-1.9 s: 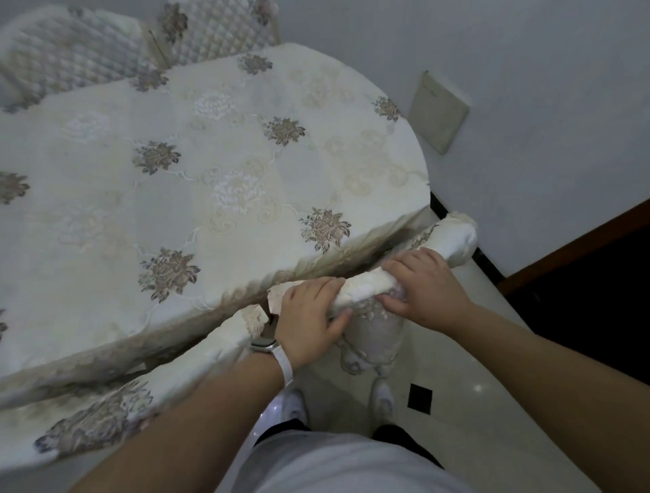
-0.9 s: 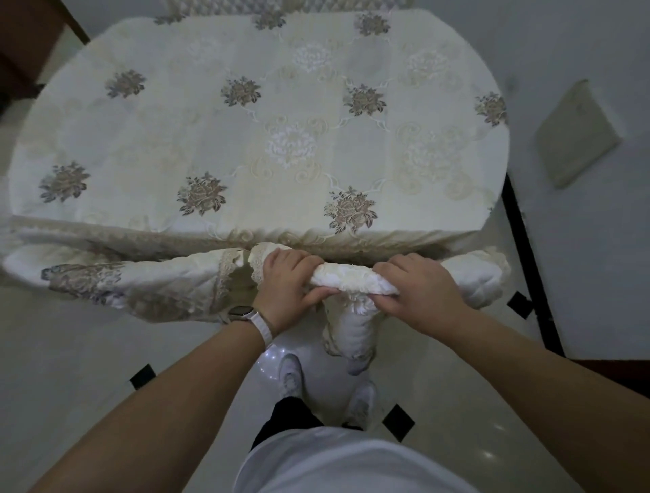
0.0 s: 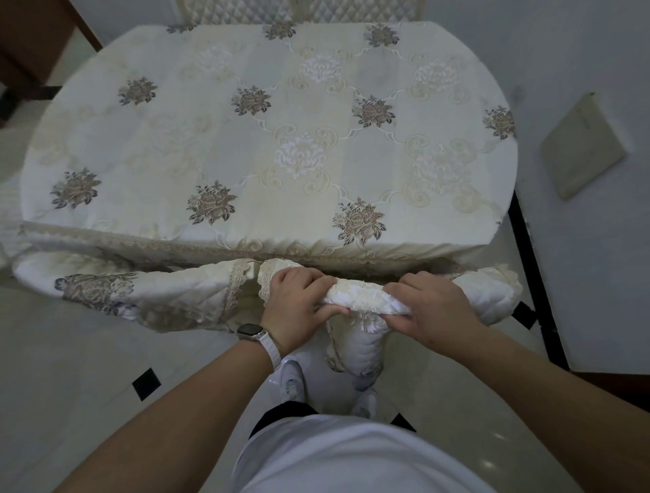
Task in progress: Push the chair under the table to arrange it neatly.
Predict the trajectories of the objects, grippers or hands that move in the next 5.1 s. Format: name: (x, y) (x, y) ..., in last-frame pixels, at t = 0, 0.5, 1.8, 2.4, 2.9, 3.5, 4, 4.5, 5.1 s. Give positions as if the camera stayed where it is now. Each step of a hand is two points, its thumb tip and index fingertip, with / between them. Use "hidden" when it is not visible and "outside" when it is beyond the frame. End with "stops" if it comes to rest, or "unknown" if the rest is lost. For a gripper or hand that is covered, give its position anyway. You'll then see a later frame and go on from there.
dining chair with cream quilted cover: (374, 303) (372, 306) (369, 295) (368, 295) (376, 289) (376, 289) hidden hidden hidden
left hand: (347, 306)/(332, 281) (347, 309)/(331, 284) (349, 306)/(337, 283) (348, 308)/(337, 282) (254, 338)/(253, 305) outside outside outside outside
right hand: (386, 311)/(390, 294) (384, 316)/(388, 297) (387, 313)/(391, 292) (384, 318)/(389, 295) (301, 331)/(308, 298) outside outside outside outside

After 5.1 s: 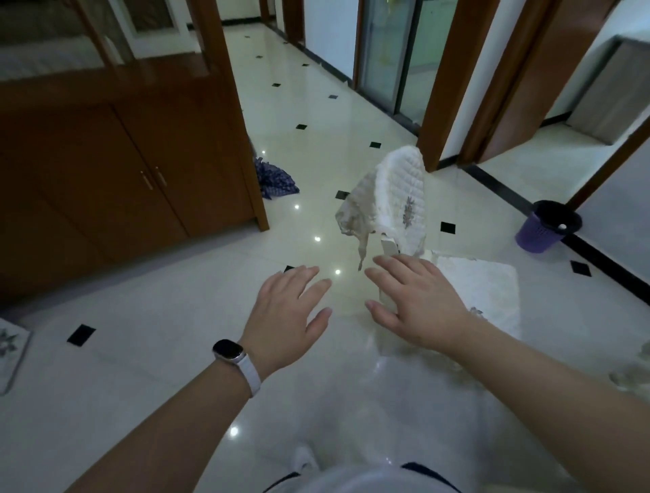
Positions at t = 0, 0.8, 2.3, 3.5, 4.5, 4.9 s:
dining chair with cream quilted cover: (411, 239) (411, 239) (411, 239) (403, 270) (474, 271) (505, 276)
left hand: (325, 309)/(323, 285) (271, 165)/(271, 159) (367, 117)/(379, 120) (388, 161)/(401, 167) (493, 141)/(502, 148) (546, 140)/(552, 146)
right hand: (372, 300)/(375, 274) (302, 167)/(307, 160) (367, 136)/(383, 145) (384, 172)/(392, 190) (493, 161)/(504, 176) (545, 160)/(556, 174)

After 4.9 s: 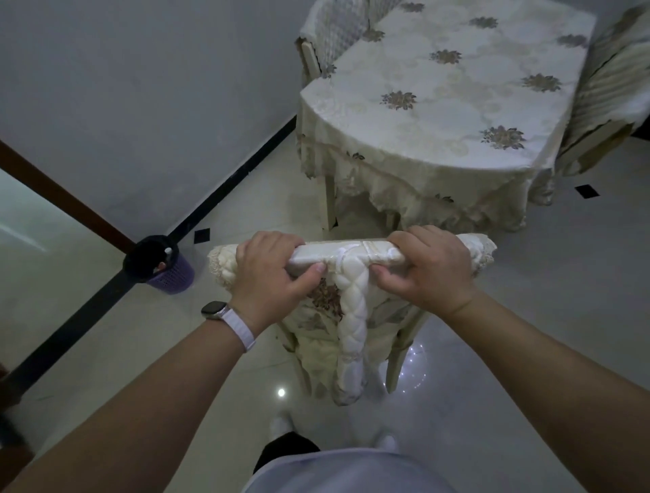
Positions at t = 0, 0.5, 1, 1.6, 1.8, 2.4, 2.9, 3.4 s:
dining chair with cream quilted cover: (347, 290) (288, 225) (248, 207) (250, 189) (257, 181) (303, 192) (299, 198) (320, 205)
left hand: (318, 261)/(302, 254) (281, 195)/(279, 187) (241, 183)/(244, 175) (246, 163)/(252, 157) (251, 155)/(257, 149) (301, 178)/(299, 173) (290, 180)/(289, 175) (306, 200)/(306, 192)
right hand: (374, 258)/(394, 243) (329, 214)/(353, 209) (279, 203)/(304, 202) (277, 186)/(298, 188) (283, 178)/(305, 181) (349, 193)/(370, 192) (325, 195)/(350, 198) (336, 217)/(359, 216)

